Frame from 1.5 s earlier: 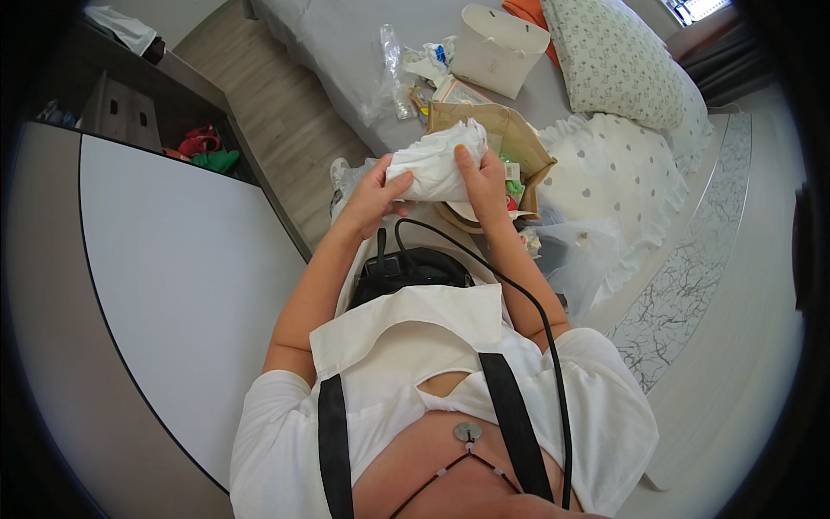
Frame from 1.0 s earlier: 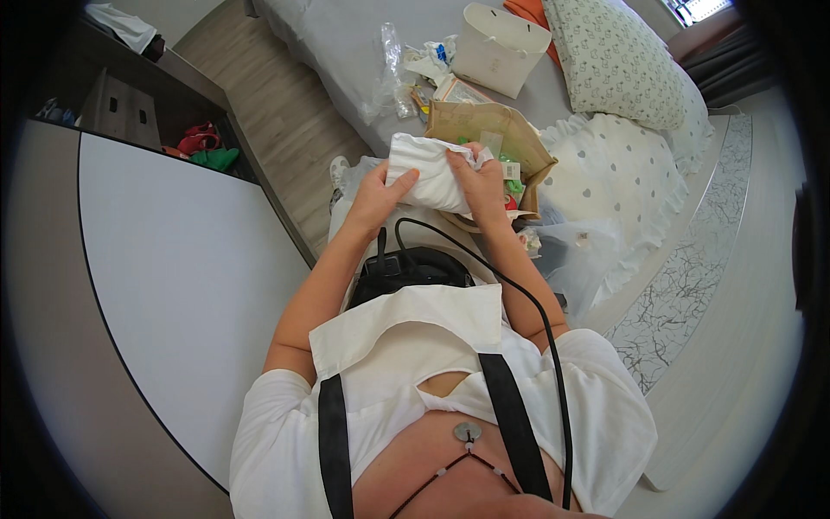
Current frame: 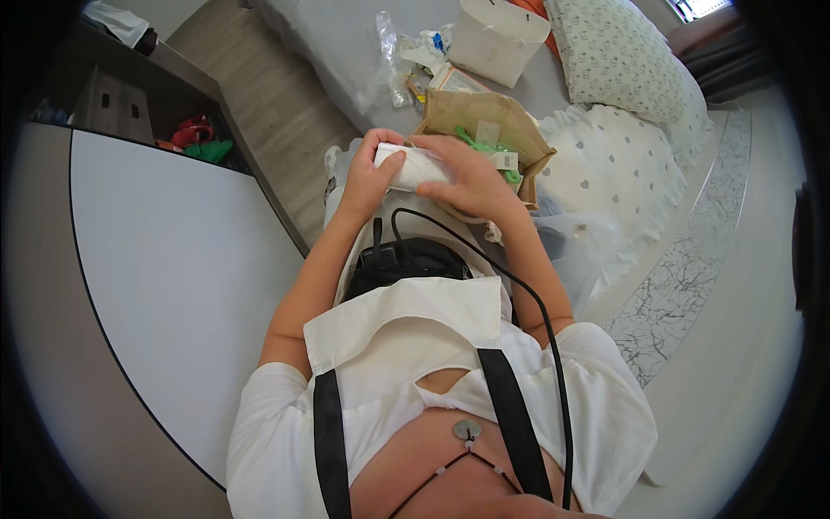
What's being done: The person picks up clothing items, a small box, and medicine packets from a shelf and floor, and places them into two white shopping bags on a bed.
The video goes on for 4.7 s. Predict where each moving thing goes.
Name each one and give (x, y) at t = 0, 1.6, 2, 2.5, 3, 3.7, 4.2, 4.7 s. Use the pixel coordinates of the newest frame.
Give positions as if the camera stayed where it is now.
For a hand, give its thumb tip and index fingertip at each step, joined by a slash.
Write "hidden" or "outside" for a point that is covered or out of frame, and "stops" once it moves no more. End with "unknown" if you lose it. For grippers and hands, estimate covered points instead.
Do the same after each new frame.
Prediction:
white rolled cloth: (416, 169) (460, 179) (470, 176) (517, 134) (452, 170) (538, 143) (588, 172) (551, 187)
packaged yellow toothbrush: (499, 160) (499, 160) (470, 149) (502, 85) (440, 121) (411, 129) (430, 160) (425, 175)
left hand: (402, 155)/(399, 142) (330, 172)/(335, 148) (344, 173)/(353, 150) (360, 154)/(367, 142) (374, 127)/(394, 128) (361, 132)/(364, 139) (362, 139)/(372, 137) (377, 144)/(394, 145)
right hand: (430, 181)/(425, 142) (473, 195)/(478, 174) (486, 189)/(492, 174) (528, 164)/(535, 133) (475, 185)/(472, 155) (527, 166)/(549, 135) (583, 186)/(603, 169) (487, 160)/(483, 146)

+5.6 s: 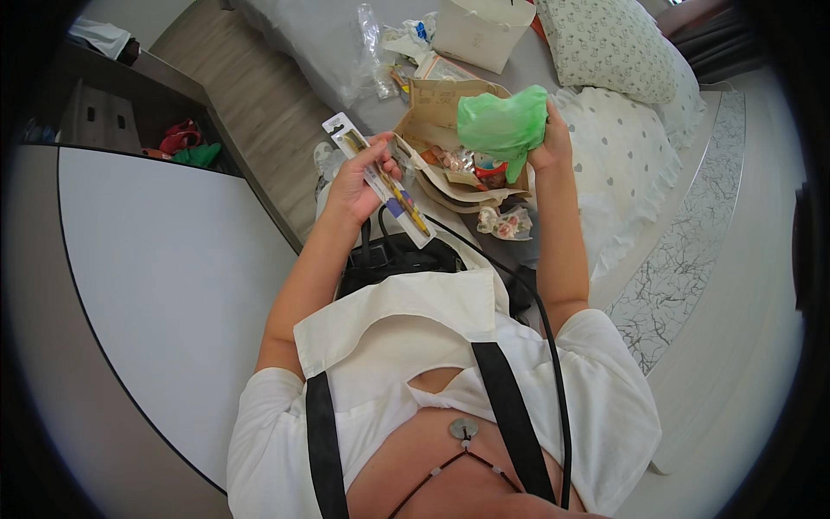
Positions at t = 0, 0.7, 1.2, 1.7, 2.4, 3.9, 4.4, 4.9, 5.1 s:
packaged yellow toothbrush: (380, 179) (402, 179) (396, 176) (389, 174) (392, 155) (400, 153) (407, 145) (402, 151) (402, 153)
green plastic bag: (501, 125) (454, 150) (421, 141) (420, 143) (464, 135) (445, 155) (445, 165) (441, 170) (447, 166)
left hand: (380, 142)/(389, 137) (437, 153)/(433, 146) (411, 137)/(417, 130) (399, 133)/(411, 123) (422, 140)/(417, 124) (428, 145)/(424, 135) (433, 148)/(432, 132) (421, 145)/(424, 138) (425, 144)/(429, 136)
right hand: (542, 99)/(526, 95) (506, 97)/(489, 111) (487, 113)/(473, 120) (447, 154)/(442, 141) (481, 127)/(481, 121) (454, 149)/(457, 143) (456, 147)/(461, 144) (454, 157)/(459, 154) (460, 150)/(463, 148)

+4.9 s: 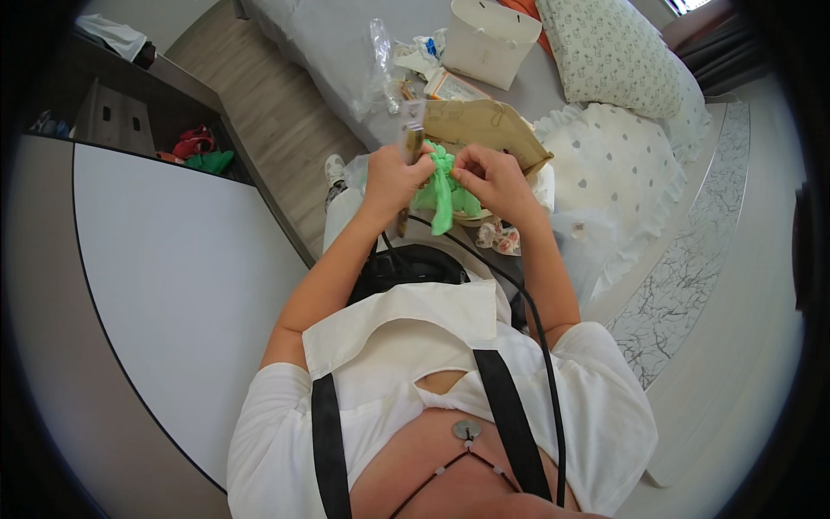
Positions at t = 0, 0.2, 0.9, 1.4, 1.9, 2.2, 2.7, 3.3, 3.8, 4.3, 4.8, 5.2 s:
packaged yellow toothbrush: (409, 166) (409, 168) (427, 154) (424, 154) (404, 167) (402, 165) (397, 168) (399, 170) (405, 164) (396, 161) (366, 167) (365, 167)
green plastic bag: (442, 186) (448, 181) (447, 177) (448, 185) (440, 178) (434, 176) (442, 165) (434, 172) (443, 151) (445, 154) (430, 160) (421, 148)
left hand: (428, 161)/(430, 154) (431, 160)/(435, 152) (434, 162)/(430, 151) (433, 161)/(427, 152) (427, 150)/(426, 150) (427, 149)/(424, 149) (420, 143)/(418, 142) (417, 148)/(414, 141) (434, 159)/(427, 146) (426, 153)/(419, 151) (384, 139)/(378, 134) (379, 134)/(374, 129)
right hand: (458, 173)/(464, 170) (464, 167)/(468, 164) (466, 164)/(468, 156) (463, 167)/(464, 159) (458, 163)/(464, 156) (451, 162)/(453, 154) (473, 147)/(470, 149) (452, 160)/(454, 148) (480, 138)/(467, 132) (479, 152)/(478, 143) (492, 179)/(492, 163) (465, 148)/(458, 134)

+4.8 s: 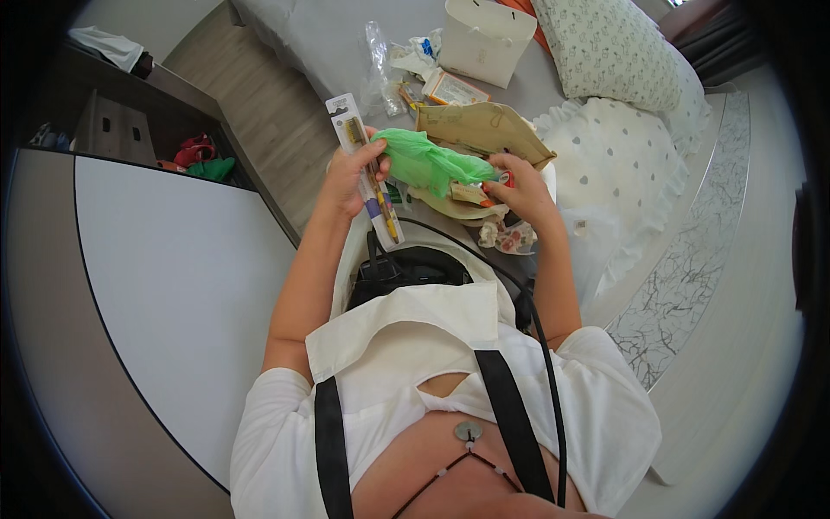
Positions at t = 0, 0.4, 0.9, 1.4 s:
left hand: (383, 141)/(377, 137) (378, 136)/(373, 132) (418, 148)/(398, 128) (355, 140)/(349, 130)
right hand: (493, 179)/(492, 163) (465, 148)/(457, 134) (470, 131)/(449, 127) (518, 143)/(502, 132)

